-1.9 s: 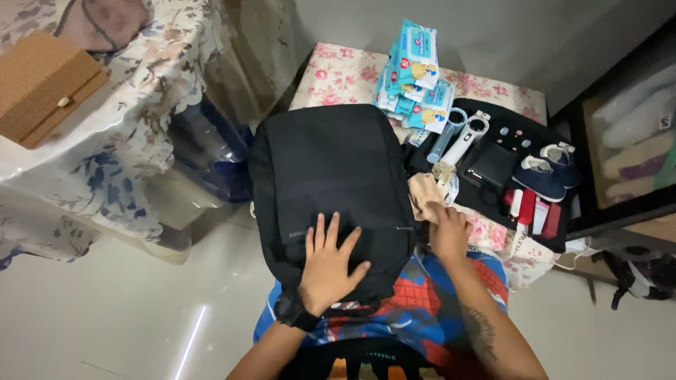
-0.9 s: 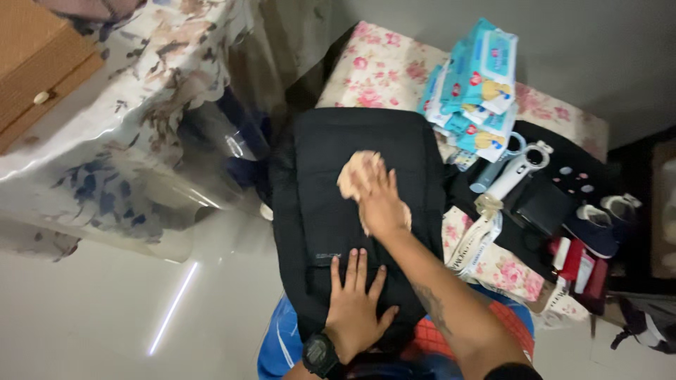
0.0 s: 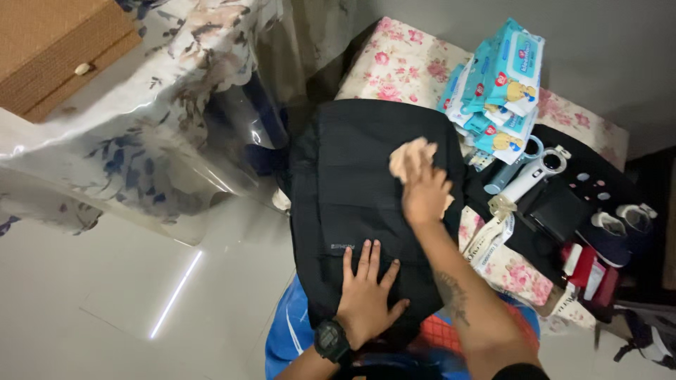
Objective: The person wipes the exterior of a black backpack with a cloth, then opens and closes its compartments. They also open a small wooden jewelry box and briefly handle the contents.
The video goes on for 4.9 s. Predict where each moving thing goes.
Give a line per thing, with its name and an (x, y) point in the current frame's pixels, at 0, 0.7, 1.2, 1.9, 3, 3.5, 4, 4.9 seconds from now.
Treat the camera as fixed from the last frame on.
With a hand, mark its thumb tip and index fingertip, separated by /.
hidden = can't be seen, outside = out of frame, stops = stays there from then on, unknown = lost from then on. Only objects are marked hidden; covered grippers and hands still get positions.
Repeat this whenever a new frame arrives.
black backpack: (378, 211) (373, 222) (375, 242) (373, 232) (375, 254) (399, 226) (393, 245) (377, 208)
beige cloth: (416, 166) (468, 233) (498, 252) stops
left hand: (408, 302)/(395, 260) (403, 306)/(392, 268) (343, 262)/(350, 252) (281, 223)/(274, 224) (309, 297)/(308, 295) (368, 361)/(363, 360) (358, 332)/(350, 330) (308, 256)/(294, 215)
right hand: (410, 182)/(409, 154) (471, 265)/(477, 239) (445, 267)/(456, 249) (377, 316)/(376, 300) (311, 300)/(334, 267) (331, 188)/(345, 185) (364, 344)/(356, 322) (460, 295)/(460, 294)

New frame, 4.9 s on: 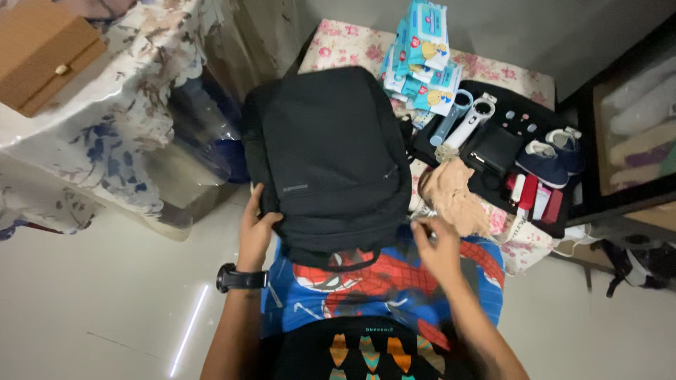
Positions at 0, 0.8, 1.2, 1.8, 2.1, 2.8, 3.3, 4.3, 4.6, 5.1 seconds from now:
black backpack: (327, 164) (315, 180) (316, 184) (327, 205) (326, 208) (314, 150) (318, 129) (330, 125) (329, 118) (329, 115)
beige cloth: (455, 196) (455, 196) (455, 196) (455, 196) (455, 196) (455, 196) (455, 196) (445, 200) (448, 196) (464, 207)
left hand: (277, 217)/(261, 185) (364, 258)/(351, 229) (354, 265)/(340, 246) (361, 298)/(358, 282) (296, 245)/(288, 230) (253, 208)/(227, 172) (289, 176)/(252, 160) (357, 208)/(353, 171) (358, 201)/(352, 165) (365, 192)/(371, 161)
right hand: (412, 227)/(413, 227) (371, 255)/(373, 250) (386, 229)/(389, 224) (422, 168)/(421, 167) (397, 215)/(417, 197) (379, 172)/(393, 125) (367, 175)/(374, 147) (443, 199)/(455, 185) (433, 205)/(447, 184) (421, 189)/(429, 172)

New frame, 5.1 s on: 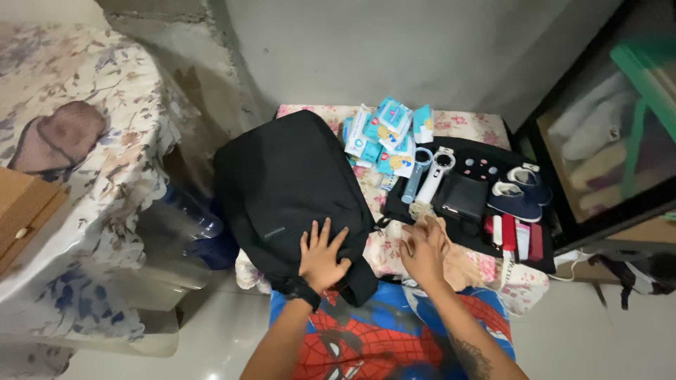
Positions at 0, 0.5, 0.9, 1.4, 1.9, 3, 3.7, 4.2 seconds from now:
wooden jewelry box: (23, 216) (23, 216) (23, 216) outside (163, 209) (311, 221) (322, 236) (318, 233)
left hand: (346, 260)/(346, 227) (309, 235)/(309, 229) (12, 220)/outside (9, 259)/outside (176, 249)/(118, 232) (284, 226)/(288, 226) (290, 237)/(291, 237) (292, 240)/(293, 240)
right hand: (401, 245)/(404, 227) (328, 238)/(324, 229) (327, 250)/(323, 239) (329, 250)/(324, 241) (340, 249)/(337, 240) (344, 257)/(341, 236) (345, 263)/(342, 255) (334, 250)/(339, 237)

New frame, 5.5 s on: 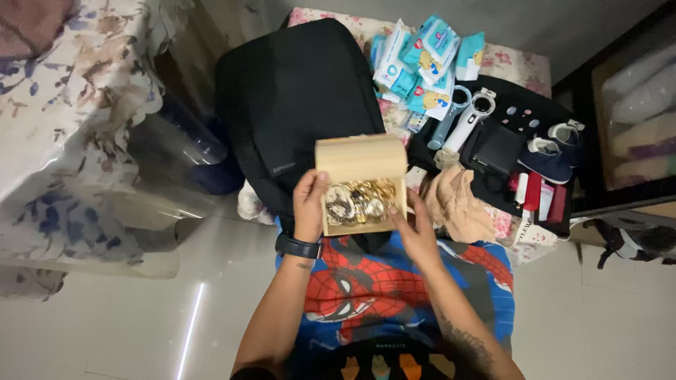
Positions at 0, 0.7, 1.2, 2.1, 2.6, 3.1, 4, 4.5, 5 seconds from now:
wooden jewelry box: (361, 186) (423, 198) (405, 208) (410, 206) (409, 208) (412, 210) (416, 207) (414, 210) (420, 215)
left hand: (324, 172)/(331, 177) (353, 205)/(408, 202) (355, 210)/(390, 205) (362, 212)/(390, 209) (362, 212)/(390, 208) (364, 212)/(392, 208) (366, 212)/(393, 211) stops
right hand: (393, 211)/(407, 189) (453, 226)/(457, 210) (443, 234)/(451, 213) (441, 222)/(443, 213) (442, 226)/(446, 211) (440, 230)/(444, 209) (398, 226)/(401, 221) (413, 228)/(412, 218) (407, 238)/(397, 225)

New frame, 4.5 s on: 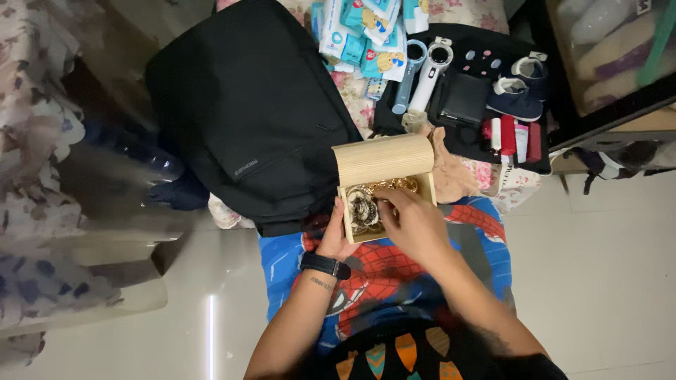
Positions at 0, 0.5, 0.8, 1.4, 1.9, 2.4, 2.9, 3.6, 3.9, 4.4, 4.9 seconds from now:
right hand: (383, 208)/(380, 198) (379, 219)/(367, 208) (377, 220)/(362, 207) (397, 217)/(388, 206) (386, 204)/(386, 197) (366, 214)/(364, 205) (383, 226)/(364, 217) (410, 232)/(389, 224) (390, 231)/(374, 222) (419, 238)/(397, 229) (418, 236)/(402, 228)

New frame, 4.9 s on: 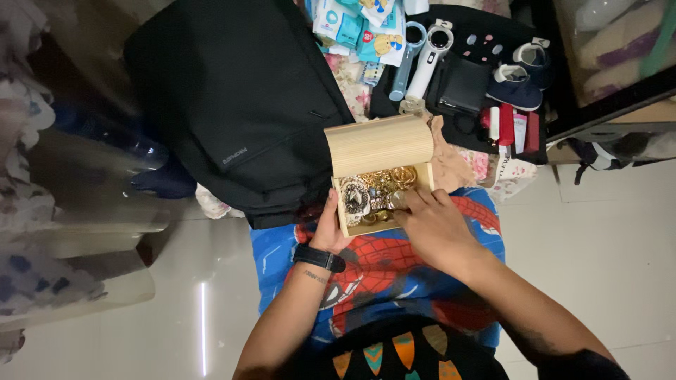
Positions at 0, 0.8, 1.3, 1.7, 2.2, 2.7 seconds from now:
wooden jewelry box: (381, 175) (386, 180) (390, 177) (387, 177) (374, 174) (368, 180)
left hand: (332, 193)/(357, 182) (336, 191)/(360, 182) (338, 191)/(362, 181) (333, 188)/(363, 178) (320, 188)/(354, 176) (314, 187)/(344, 176)
right hand: (415, 227)/(398, 218) (398, 221)/(397, 220) (398, 217)/(401, 216) (429, 146)/(437, 124) (424, 183)/(438, 159) (403, 187)/(410, 168)

